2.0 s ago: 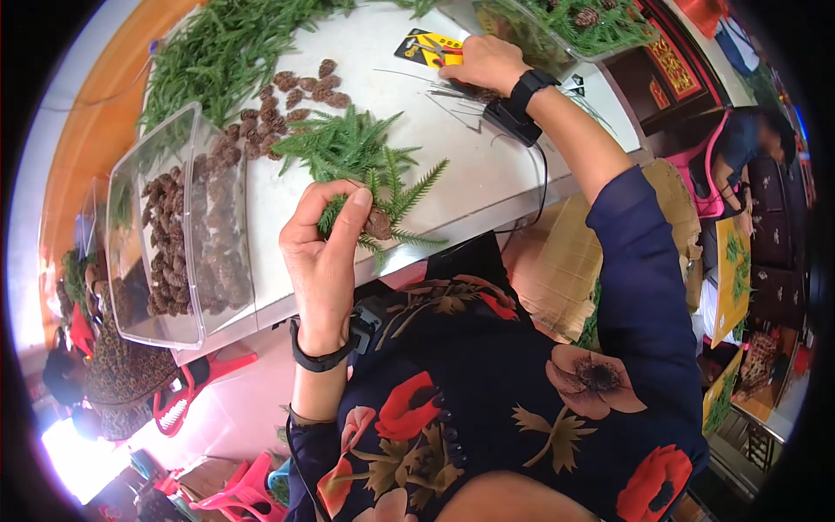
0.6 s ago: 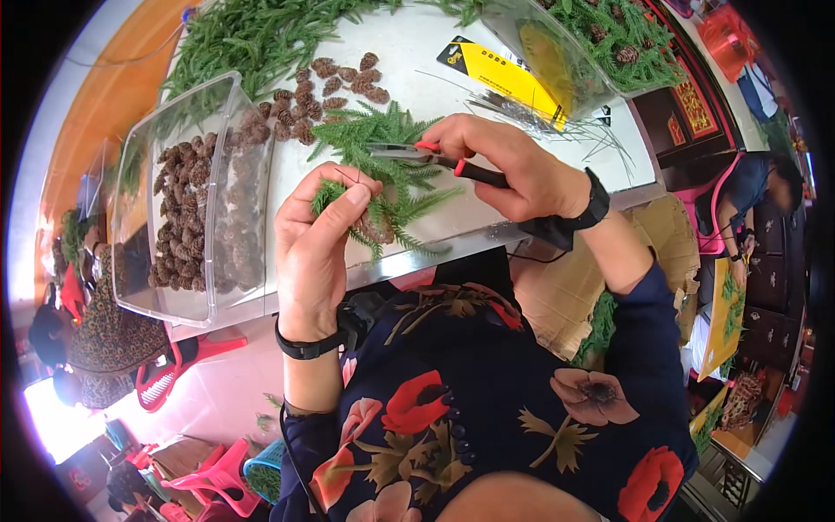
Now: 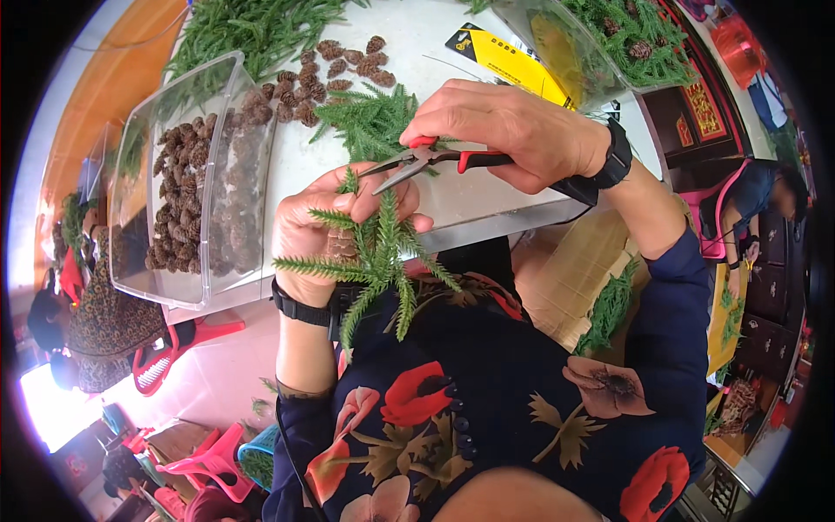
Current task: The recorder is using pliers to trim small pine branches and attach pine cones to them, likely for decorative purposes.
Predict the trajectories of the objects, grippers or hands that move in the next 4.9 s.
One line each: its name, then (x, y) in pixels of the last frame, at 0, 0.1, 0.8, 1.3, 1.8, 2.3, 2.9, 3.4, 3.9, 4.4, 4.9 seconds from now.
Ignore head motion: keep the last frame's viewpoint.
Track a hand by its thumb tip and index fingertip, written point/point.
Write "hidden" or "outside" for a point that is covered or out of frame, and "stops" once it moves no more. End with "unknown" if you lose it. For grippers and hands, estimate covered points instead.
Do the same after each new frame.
red and black needle-nose pliers: (437, 157) (434, 159) (433, 163) (428, 162) (433, 158) (440, 148) (443, 133) (437, 165) (429, 169) (437, 155) (452, 146)
green pine sprig with a wired-on cone: (368, 251) (373, 252) (371, 197) (371, 243) (377, 203) (376, 231) (372, 198) (372, 194) (372, 199) (383, 198) (396, 203)
left hand: (342, 201)/(376, 192) (336, 203)/(373, 197) (365, 168)/(362, 170) (354, 186)/(369, 185) (371, 166)/(364, 162) (362, 179)/(375, 167) (362, 153)/(363, 146) (356, 154)/(357, 150) (359, 160)/(358, 161) (375, 173)/(366, 148) (381, 169)/(377, 149)
right hand: (484, 153)/(414, 137) (475, 157)/(409, 141) (465, 200)/(441, 163) (455, 166)/(417, 138) (463, 191)/(437, 154) (465, 153)/(427, 123) (461, 179)/(452, 144) (455, 202)/(447, 157) (448, 206)/(437, 163) (456, 193)/(444, 158) (495, 160)/(469, 111)

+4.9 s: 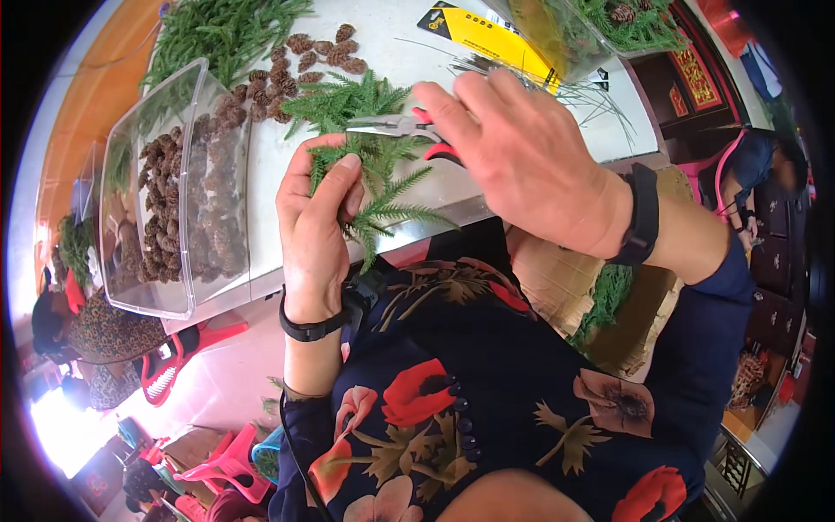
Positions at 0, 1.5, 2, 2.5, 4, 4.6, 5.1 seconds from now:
red and black needle-nose pliers: (421, 128) (435, 157) (438, 171) (438, 172) (440, 182) hidden outside
green pine sprig with a wired-on cone: (370, 193) (377, 196) (384, 209) (380, 196) (395, 200) hidden outside
left hand: (351, 159)/(346, 139) (363, 160)/(364, 147) (373, 167)/(374, 155) (374, 169)/(370, 160) (372, 185)/(366, 143) (329, 219)/(318, 194) (296, 216)/(295, 214)
right hand: (471, 139)/(436, 89) (455, 199)/(425, 147) (462, 219)/(424, 165) (466, 213)/(426, 164) (459, 210)/(452, 178) outside outside

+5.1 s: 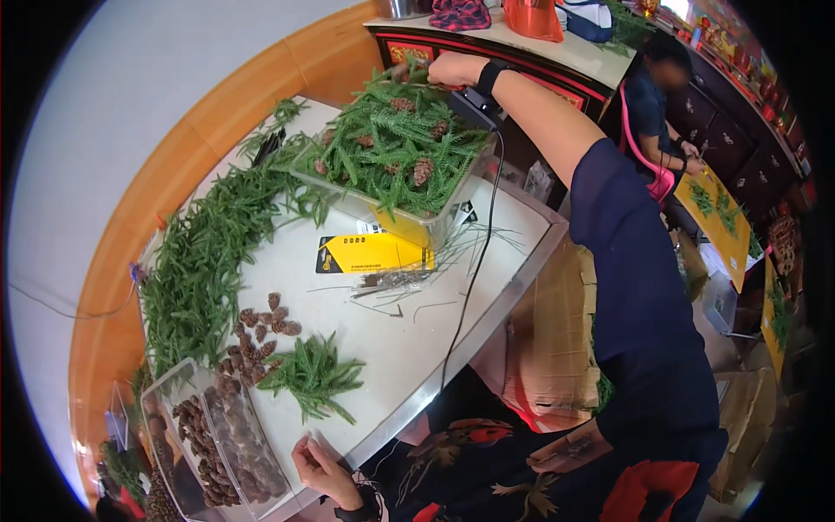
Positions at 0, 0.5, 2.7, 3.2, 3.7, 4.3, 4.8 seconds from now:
red and black needle-nose pliers: (441, 86) (445, 70) hidden (368, 313) (372, 327) stops
left hand: (308, 443)/(307, 440) (306, 446)/(311, 447) (317, 434)/(317, 434) (318, 433)/(318, 434) (318, 433)/(320, 434) (272, 404)/(265, 400) (260, 369)/(252, 357)
right hand: (430, 78)/(443, 81) (450, 86)/(467, 83) unknown

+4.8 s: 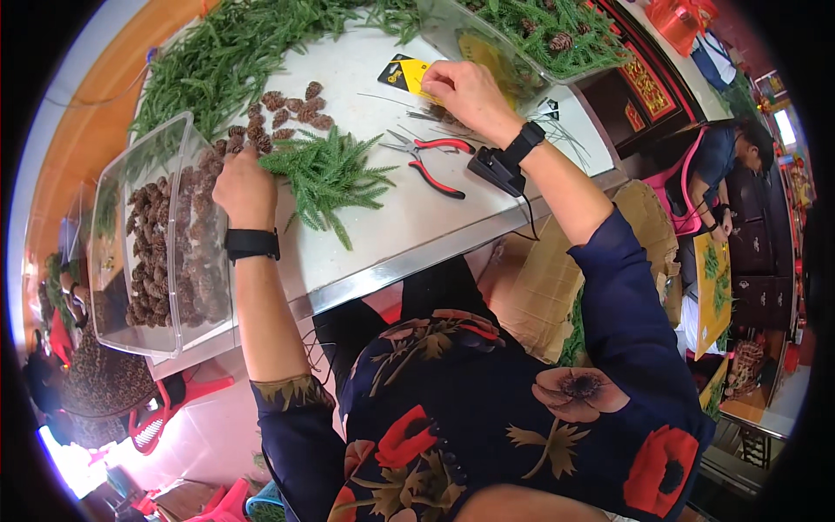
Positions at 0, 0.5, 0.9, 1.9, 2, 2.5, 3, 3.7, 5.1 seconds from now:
small brown pine cone: hidden (284, 194) (306, 235) (299, 247) (300, 247) (303, 254) (293, 257) (301, 266) (328, 268)
thin piece of wire: (420, 82) (436, 82) (328, 216) (309, 248) (306, 248) (306, 250) (291, 252) (298, 258) (316, 258)
left hand: (255, 166)/(251, 152) (264, 198)/(260, 178) (281, 248)/(286, 221) (277, 255)/(287, 222) (278, 256)/(289, 224) (281, 251)/(292, 223) (264, 257)/(278, 225) (270, 268)/(290, 238) (301, 266)/(320, 244)
right hand: (430, 86)/(432, 87) (440, 87)/(431, 85) (352, 213)/(341, 205) (335, 245)/(326, 239) (333, 245)/(326, 241) (330, 248)/(327, 244) (319, 249)/(321, 246) (327, 245)/(327, 245) (348, 241)/(344, 238)

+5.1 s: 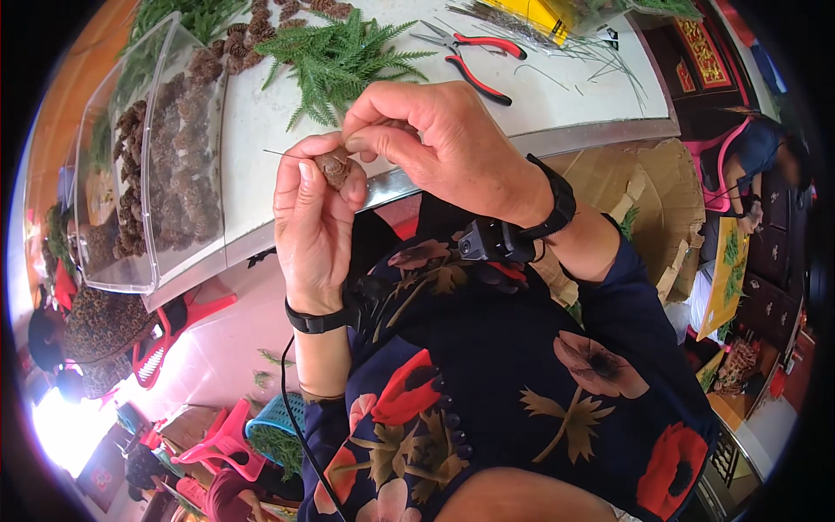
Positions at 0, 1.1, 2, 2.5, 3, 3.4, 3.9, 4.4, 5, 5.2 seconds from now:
small brown pine cone: (334, 168) (333, 181) (345, 160) (341, 175) (349, 167) (354, 147) (361, 163) (378, 162) (353, 128) (362, 124)
thin piece of wire: (320, 155) (321, 150) (348, 152) (345, 163) hidden hidden hidden hidden (359, 109) (368, 105)
left hand: (299, 165)/(326, 138) (312, 169)/(316, 144) (339, 157)/(359, 161) (333, 165)/(354, 175) (332, 158)/(359, 164) (353, 151)/(352, 150) (347, 157)/(374, 166) (367, 158)/(394, 158) (361, 124)/(371, 134) (368, 123)/(377, 134)
right hand: (363, 134)/(358, 130) (348, 155)/(334, 141) (371, 151)/(368, 143) (373, 162)/(349, 153) (380, 145)/(356, 139) (379, 134)/(362, 120) (382, 144)/(364, 135) (396, 137)/(390, 131) (380, 117)/(372, 113) (383, 112)/(374, 108)

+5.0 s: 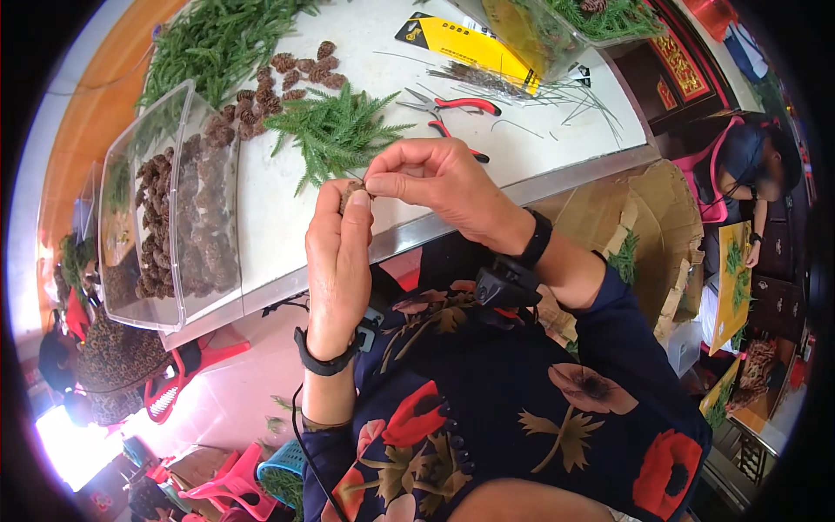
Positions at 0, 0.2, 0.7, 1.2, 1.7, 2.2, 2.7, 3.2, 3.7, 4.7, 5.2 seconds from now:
small brown pine cone: (354, 196) (361, 193) (423, 161) (442, 180) (373, 152) (324, 191) (338, 212) (344, 203) (341, 199) (351, 195) (356, 189)
thin piece of wire: (357, 180) (365, 176) (437, 124) (450, 146) hidden hidden hidden hidden hidden hidden hidden
small green pine sprig: hidden hidden hidden (307, 120) (291, 151) (303, 161) (315, 187) (314, 182) (320, 180) (334, 193) (337, 194)
left hand: (359, 193)/(369, 200) (365, 192)/(374, 200) (328, 99)/(317, 96) (285, 114)/(277, 102) (262, 135)/(254, 113) (276, 147)/(270, 126) (288, 158)/(273, 138) (300, 165)/(271, 149) (293, 171)/(277, 159) (313, 184)/(316, 171) (319, 189)/(318, 175)
right hand: (374, 187)/(368, 183) (377, 182)/(370, 178) (449, 138)/(437, 143) (461, 158)/(449, 166) (397, 123)/(389, 128) (344, 167)/(346, 161) (354, 206)/(353, 196) (356, 184)/(359, 178) (348, 172)/(359, 166) (356, 179)/(363, 175) (356, 196)/(362, 179)

